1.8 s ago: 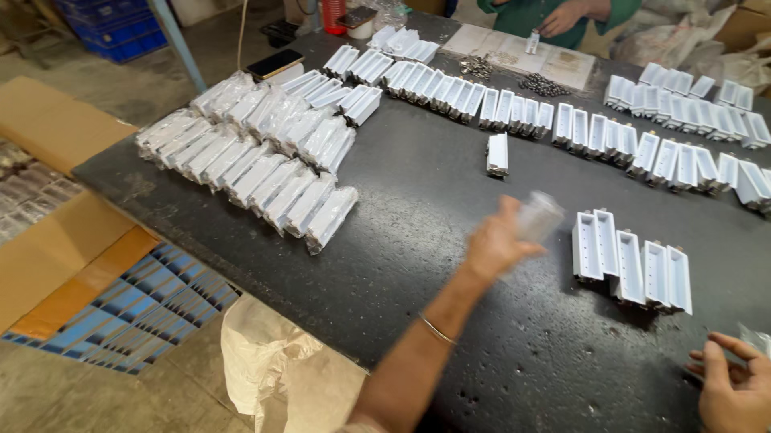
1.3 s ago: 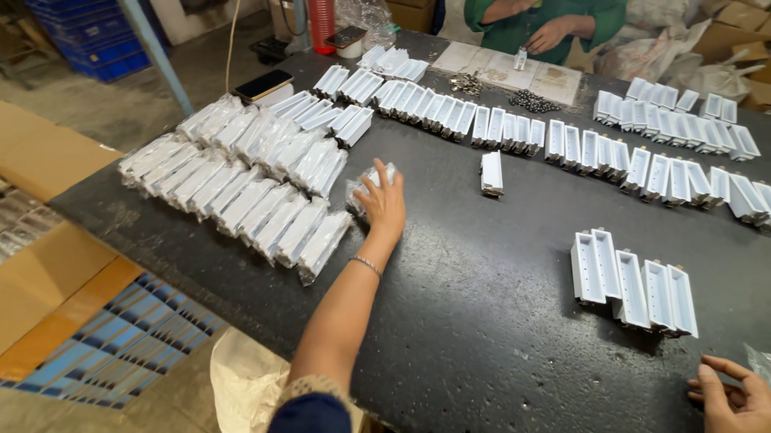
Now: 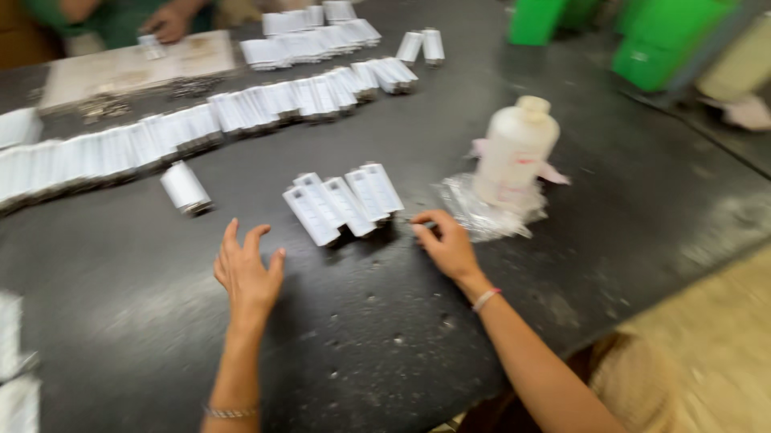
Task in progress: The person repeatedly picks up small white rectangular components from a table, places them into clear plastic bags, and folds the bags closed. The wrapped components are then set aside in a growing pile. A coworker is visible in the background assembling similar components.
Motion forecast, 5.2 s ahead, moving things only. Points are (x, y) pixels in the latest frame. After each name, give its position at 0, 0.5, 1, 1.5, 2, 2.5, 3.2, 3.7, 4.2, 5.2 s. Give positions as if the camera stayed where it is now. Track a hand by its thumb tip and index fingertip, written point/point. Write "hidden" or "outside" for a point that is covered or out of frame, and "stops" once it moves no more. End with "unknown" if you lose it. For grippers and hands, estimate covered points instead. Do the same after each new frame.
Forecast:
white plastic bottle: (516, 154) (516, 154) (519, 150) (584, 138) (572, 142) (528, 146) (515, 152) stops
clear plastic bag: hidden hidden hidden (487, 187) (462, 184) (356, 218) (300, 223) (309, 228) (320, 235) (327, 263)
left hand: (283, 248)/(266, 226) (287, 245)/(282, 235) (441, 244)/(438, 226) (484, 180)/(475, 187) (442, 177)/(452, 169) (332, 225)/(331, 217) (270, 231)/(270, 232) (256, 232)/(264, 239) (263, 231)/(268, 240) (267, 239)/(281, 239)
right hand: (416, 227)/(414, 221) (455, 204)/(468, 191) (501, 158)/(561, 115) (574, 140)/(630, 123) (551, 151)/(625, 123) (501, 169)/(567, 121) (348, 205)/(351, 197) (367, 200)/(376, 207) (371, 205)/(368, 194) (374, 214)/(369, 215)

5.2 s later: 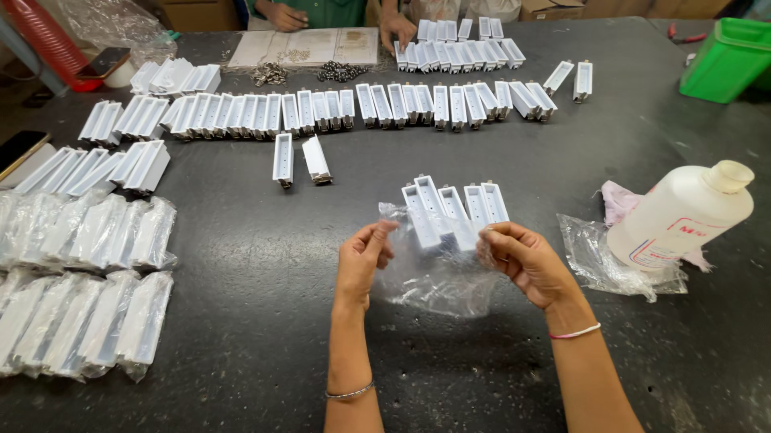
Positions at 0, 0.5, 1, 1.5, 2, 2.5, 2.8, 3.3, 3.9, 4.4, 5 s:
clear plastic bag: (434, 267) (440, 268) (455, 270) (438, 268) (430, 259) (418, 227) (416, 228) (409, 222) (437, 237) (438, 238) (432, 258)
left hand: (388, 226)/(397, 230) (388, 233)/(390, 238) (395, 229)/(389, 225) (377, 222)/(380, 224) (368, 219)/(369, 218) (377, 221)/(385, 224) (374, 223)/(381, 223) (362, 219)/(362, 229) (395, 225)/(392, 232) (398, 226)/(395, 231) (379, 221)/(382, 224)
right hand: (495, 234)/(488, 234) (506, 227)/(501, 225) (510, 221)/(507, 222) (495, 232)/(488, 229) (486, 237)/(479, 237) (480, 242)/(471, 232) (456, 260)/(452, 254) (468, 249)/(469, 249) (476, 230)/(485, 214) (483, 230)/(487, 225) (484, 226)/(472, 234)

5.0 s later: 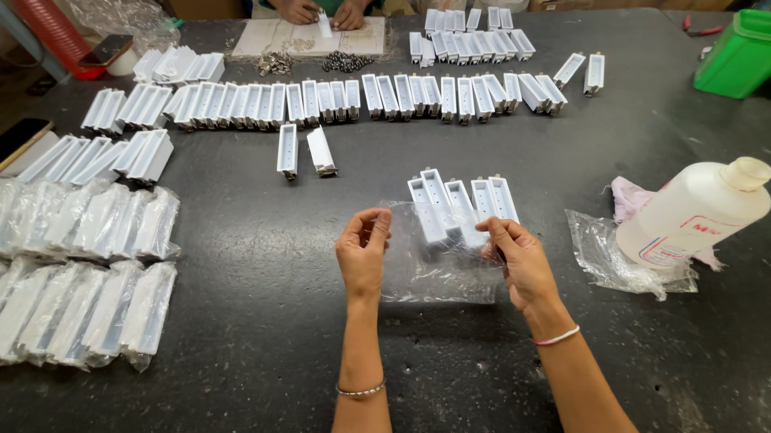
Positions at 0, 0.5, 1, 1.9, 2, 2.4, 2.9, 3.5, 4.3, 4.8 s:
clear plastic bag: (438, 253) (423, 255) (395, 254) (344, 250) (351, 248) (358, 240) (349, 230) (378, 215) (428, 203) (419, 220)
white rectangular component: (504, 201) (504, 201) (504, 201) (504, 201) (504, 201) (507, 207) (449, 229) (409, 218) (437, 202) (420, 219)
left hand: (386, 214)/(388, 217) (368, 213)/(367, 217) (345, 218)/(338, 216) (370, 239)/(371, 224) (373, 236)/(366, 223) (389, 228)/(383, 222) (379, 221)/(376, 208) (446, 239)/(444, 224) (468, 256)/(478, 243) (401, 216)/(406, 206)
right hand: (493, 222)/(480, 229) (488, 231)/(475, 236) (454, 251)/(451, 257) (511, 225)/(510, 214) (525, 231)/(517, 212) (509, 236)/(517, 231) (489, 232)/(484, 234) (453, 246)/(447, 248) (457, 250)/(446, 253) (433, 266)/(432, 257)

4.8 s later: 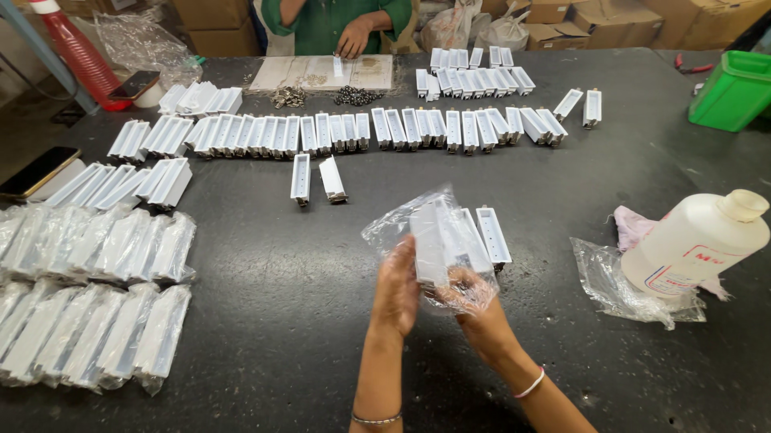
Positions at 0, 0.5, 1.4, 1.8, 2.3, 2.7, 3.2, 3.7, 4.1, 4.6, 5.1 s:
clear plastic bag: (429, 247) (447, 245) (442, 242) (395, 244) (419, 245) (515, 259) (500, 289) (452, 275) (480, 245) (476, 264) (478, 262)
white rectangular component: (430, 245) (447, 232) (428, 253) (383, 252) (414, 257) (507, 274) (502, 302) (465, 288) (487, 264) (482, 277) (480, 277)
left hand: (412, 242)/(416, 233) (447, 254)/(440, 237) (448, 257)/(436, 231) (387, 247)/(392, 249) (411, 253)/(427, 243) (422, 254)/(452, 230) (517, 319)/(495, 267) (453, 255)/(447, 256) (450, 279)/(421, 237) (475, 276)/(463, 270) (477, 272)/(478, 258)
right hand: (443, 291)/(441, 283) (440, 288)/(441, 265) (451, 281)/(445, 263) (475, 265)/(471, 254) (447, 280)/(448, 273) (564, 237)/(563, 237) (528, 243)/(525, 240) (482, 270)/(471, 253) (511, 250)/(499, 238) (497, 261)/(485, 246) (491, 266)/(481, 248)

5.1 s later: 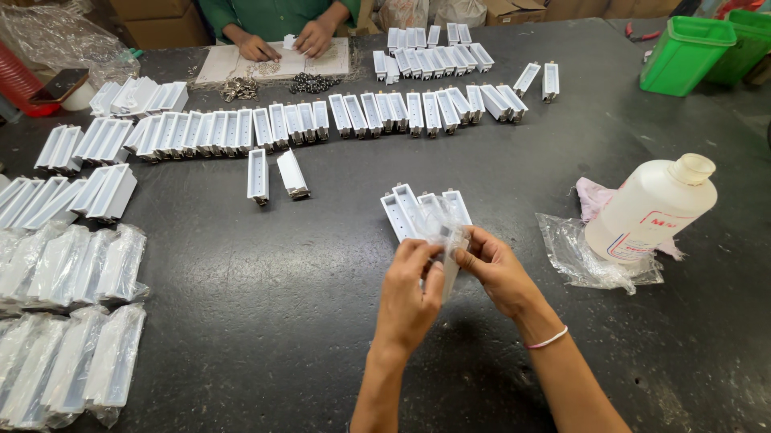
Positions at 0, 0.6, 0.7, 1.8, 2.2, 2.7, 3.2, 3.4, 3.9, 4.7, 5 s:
clear plastic bag: (442, 250) (435, 247) (437, 245) (439, 289) (452, 289) (440, 273) (453, 279) (456, 280) (447, 281) (447, 277) (453, 278)
white rectangular component: (446, 265) (439, 261) (439, 260) (441, 297) (453, 295) (437, 281) (448, 287) (450, 288) (443, 289) (444, 287) (450, 287)
left hand: (441, 261)/(441, 246) (450, 254)/(437, 248) (450, 256)/(440, 247) (439, 269)/(426, 256) (461, 285)/(437, 228) (443, 251)/(443, 233) (467, 270)/(459, 244) (468, 266)/(459, 244) (455, 258)/(456, 249) (466, 267)/(449, 255) (467, 273)/(450, 255)
right hand: (456, 253)/(446, 234) (445, 261)/(436, 239) (448, 261)/(440, 238) (454, 281)/(438, 253) (472, 270)/(451, 247) (479, 243)/(470, 223) (488, 240)/(480, 240) (497, 232)/(491, 232) (475, 251)/(463, 245) (473, 263)/(461, 245) (478, 261)/(467, 242)

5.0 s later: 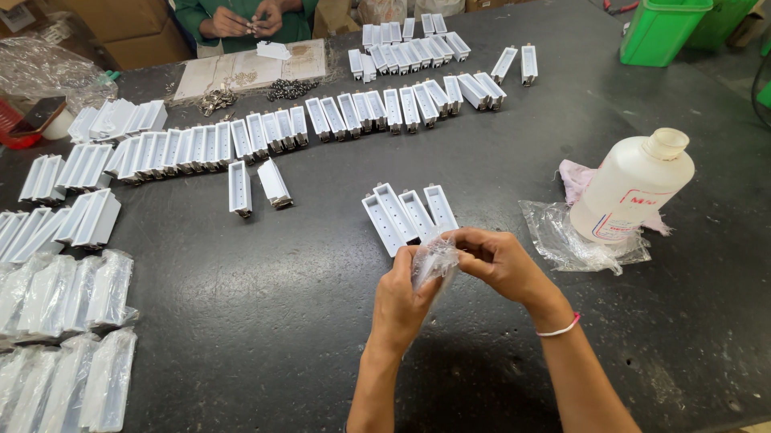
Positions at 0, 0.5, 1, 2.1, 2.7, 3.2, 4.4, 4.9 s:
clear plastic bag: (431, 277) (438, 270) (446, 269) (443, 272) (436, 282) (436, 272) (426, 279) (420, 268)
white rectangular component: (429, 286) (437, 280) (444, 278) (440, 280) (435, 289) (434, 281) (425, 288) (418, 276)
left hand: (443, 271)/(426, 254) (452, 268)/(425, 245) (450, 271)/(450, 247) (451, 271)/(439, 250) (447, 265)/(440, 246) (454, 265)/(421, 245) (445, 266)/(415, 249) (443, 263)/(405, 236)
right hand: (455, 257)/(444, 239) (453, 251)/(446, 239) (454, 250)/(455, 241) (457, 254)/(451, 246) (464, 249)/(451, 245) (460, 256)/(457, 249) (448, 269)/(444, 255) (437, 271)/(443, 252)

